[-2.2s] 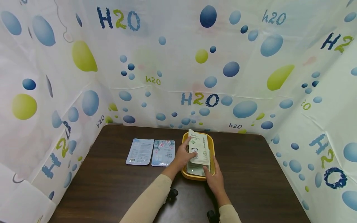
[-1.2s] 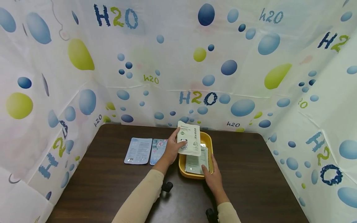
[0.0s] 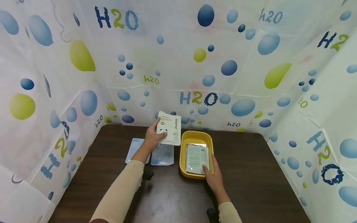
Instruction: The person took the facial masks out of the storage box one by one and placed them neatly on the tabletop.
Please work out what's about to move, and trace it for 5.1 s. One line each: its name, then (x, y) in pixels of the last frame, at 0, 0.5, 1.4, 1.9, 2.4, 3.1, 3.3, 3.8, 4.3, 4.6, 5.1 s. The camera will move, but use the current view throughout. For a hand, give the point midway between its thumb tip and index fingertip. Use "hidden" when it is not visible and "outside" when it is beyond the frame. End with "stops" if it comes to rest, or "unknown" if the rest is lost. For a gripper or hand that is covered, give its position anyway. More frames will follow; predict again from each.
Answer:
white panda face mask packet: (168, 129) (157, 124) (129, 130) (124, 141) (121, 144) (117, 146) stops
left hand: (159, 125) (146, 121) (118, 127) (113, 138) (110, 143) (112, 146) (114, 147) (116, 147) (117, 146) (118, 143) (129, 134)

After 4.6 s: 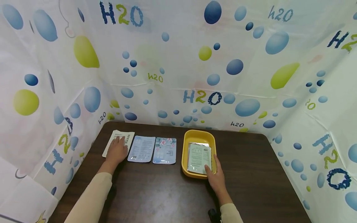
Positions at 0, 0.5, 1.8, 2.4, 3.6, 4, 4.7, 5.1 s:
left hand: (121, 141) (131, 132) (167, 128) (183, 131) (194, 144) (197, 146) (199, 150) (199, 149)

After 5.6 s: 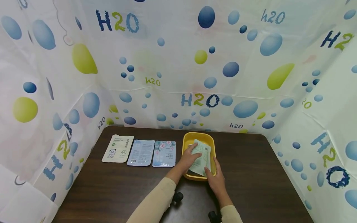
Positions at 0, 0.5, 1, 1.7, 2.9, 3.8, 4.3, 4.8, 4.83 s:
pale green face mask packet: (200, 157) (199, 155) (193, 149) (178, 143) (136, 146) (122, 159) (117, 162) (113, 166) (114, 167)
left hand: (195, 148) (193, 146) (186, 140) (170, 132) (127, 135) (115, 148) (108, 152) (105, 156) (105, 156)

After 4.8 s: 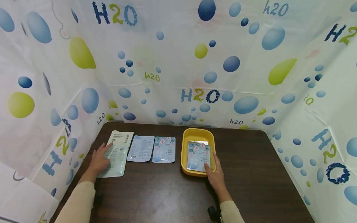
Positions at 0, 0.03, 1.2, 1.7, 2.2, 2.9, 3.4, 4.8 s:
pale green face mask packet: (113, 162) (113, 163) (110, 168) (109, 173) stops
left hand: (105, 152) (105, 152) (109, 156) (108, 158) (106, 152) (122, 138) (135, 128) (178, 128)

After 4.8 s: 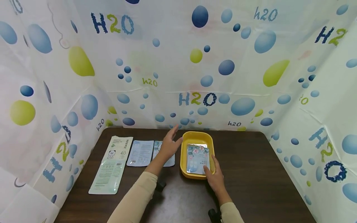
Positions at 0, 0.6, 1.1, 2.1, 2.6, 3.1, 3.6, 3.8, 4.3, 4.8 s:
blue floral face mask packet: (198, 159) (198, 159) (198, 159) (200, 159) (200, 160) (197, 156) (189, 147) (186, 146) (177, 143) (165, 141)
left hand: (176, 131) (191, 146) (192, 146) (191, 146) (193, 149) (189, 145) (178, 135) (175, 134) (166, 131) (154, 129)

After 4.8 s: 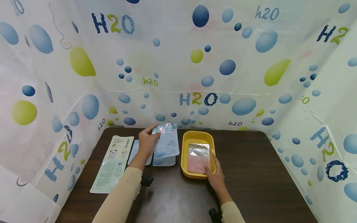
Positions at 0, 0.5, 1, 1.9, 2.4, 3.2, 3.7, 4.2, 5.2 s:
blue floral face mask packet: (166, 141) (156, 140) (145, 148) (138, 166) (136, 174) (134, 177) stops
left hand: (155, 128) (146, 128) (137, 135) (133, 154) (127, 161) (127, 164) (129, 158) (138, 144) (163, 127)

